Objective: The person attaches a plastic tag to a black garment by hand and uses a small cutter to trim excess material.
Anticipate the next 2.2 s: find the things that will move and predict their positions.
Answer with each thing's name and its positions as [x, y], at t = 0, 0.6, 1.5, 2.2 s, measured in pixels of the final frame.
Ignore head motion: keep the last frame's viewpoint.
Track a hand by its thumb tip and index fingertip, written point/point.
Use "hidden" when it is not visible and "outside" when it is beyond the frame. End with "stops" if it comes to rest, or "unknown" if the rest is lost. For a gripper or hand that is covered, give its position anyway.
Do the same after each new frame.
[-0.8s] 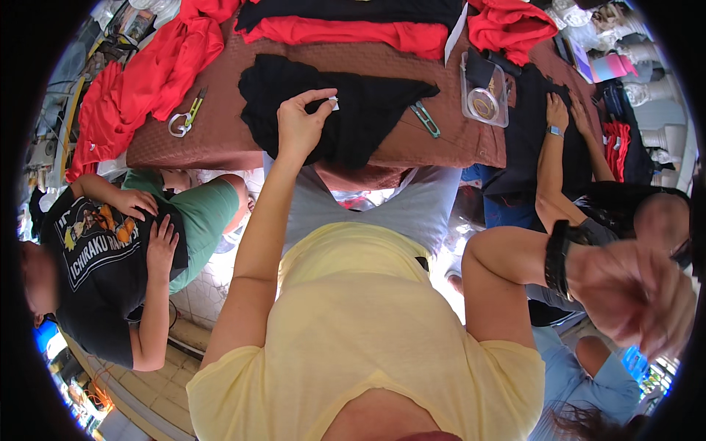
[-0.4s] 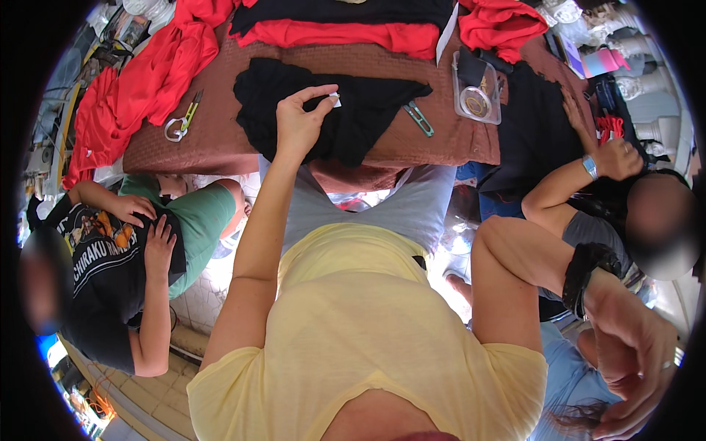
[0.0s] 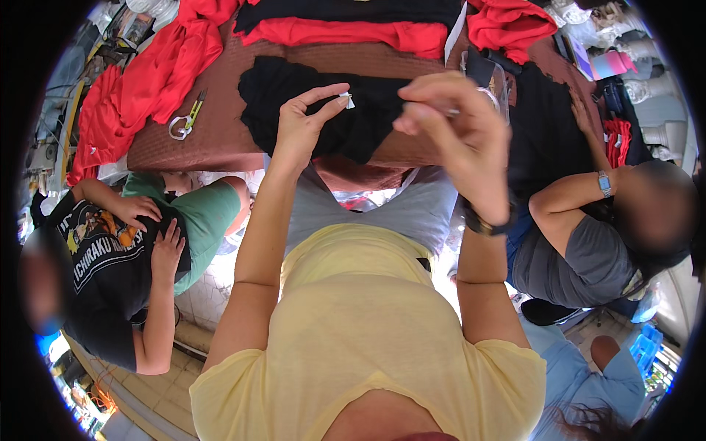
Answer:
small white tag: [347, 100] [352, 103] [358, 111] [360, 116]
left hand: [346, 101]/[347, 88] [349, 105]/[351, 90] [355, 113]/[359, 99] [357, 117]/[361, 103]
right hand: [422, 108]/[421, 97] [374, 107]/[369, 96] [373, 112]/[373, 105] [372, 116]/[373, 112]

